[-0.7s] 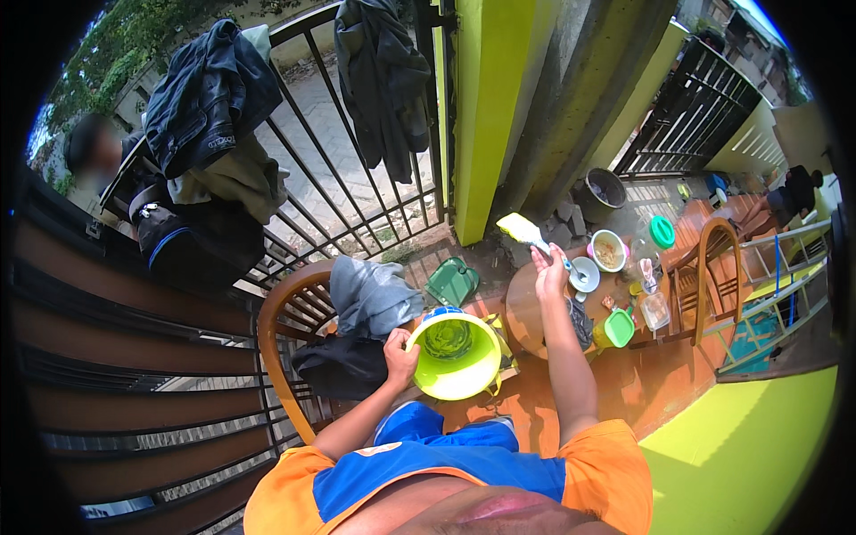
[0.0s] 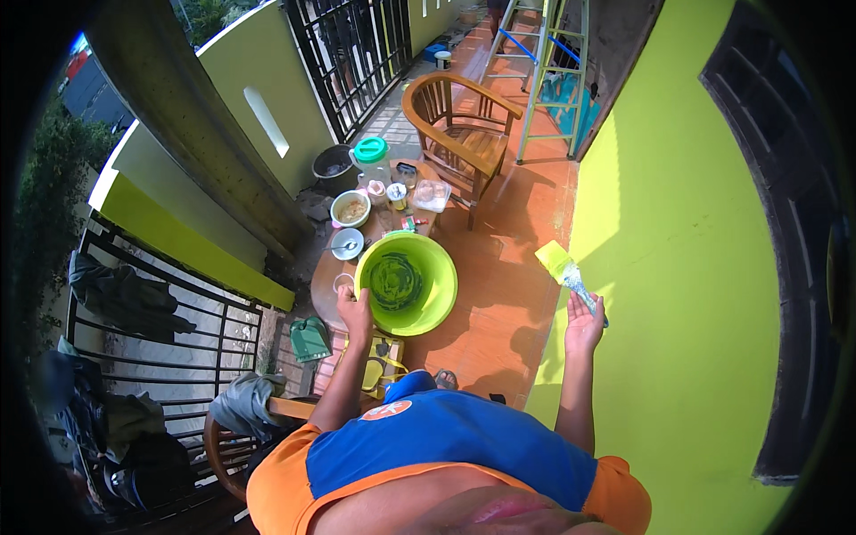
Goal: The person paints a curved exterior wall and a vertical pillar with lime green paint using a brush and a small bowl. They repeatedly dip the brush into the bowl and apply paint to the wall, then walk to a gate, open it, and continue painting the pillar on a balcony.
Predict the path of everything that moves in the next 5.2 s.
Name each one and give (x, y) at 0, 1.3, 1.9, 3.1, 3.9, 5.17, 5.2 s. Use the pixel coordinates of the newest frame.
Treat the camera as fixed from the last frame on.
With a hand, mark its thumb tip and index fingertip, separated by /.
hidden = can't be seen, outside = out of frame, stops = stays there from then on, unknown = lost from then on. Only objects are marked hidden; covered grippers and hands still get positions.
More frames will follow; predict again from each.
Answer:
lime green paint bowl: (405, 284) (575, 134) (546, 75) (456, 34) (448, 10) outside outside
paintbrush with blue and white handle: (570, 276) (625, 161) (592, 92) (492, 23) (474, 0) outside outside
left hand: (365, 293)/(361, 296) (555, 126)/(550, 124) (528, 71)/(526, 69) (444, 35)/(443, 34) (436, 8)/(434, 7) outside outside
right hand: (603, 299)/(591, 294) (644, 170)/(638, 172) (611, 95)/(606, 98) (505, 20)/(502, 22) outside/(485, 0) outside outside

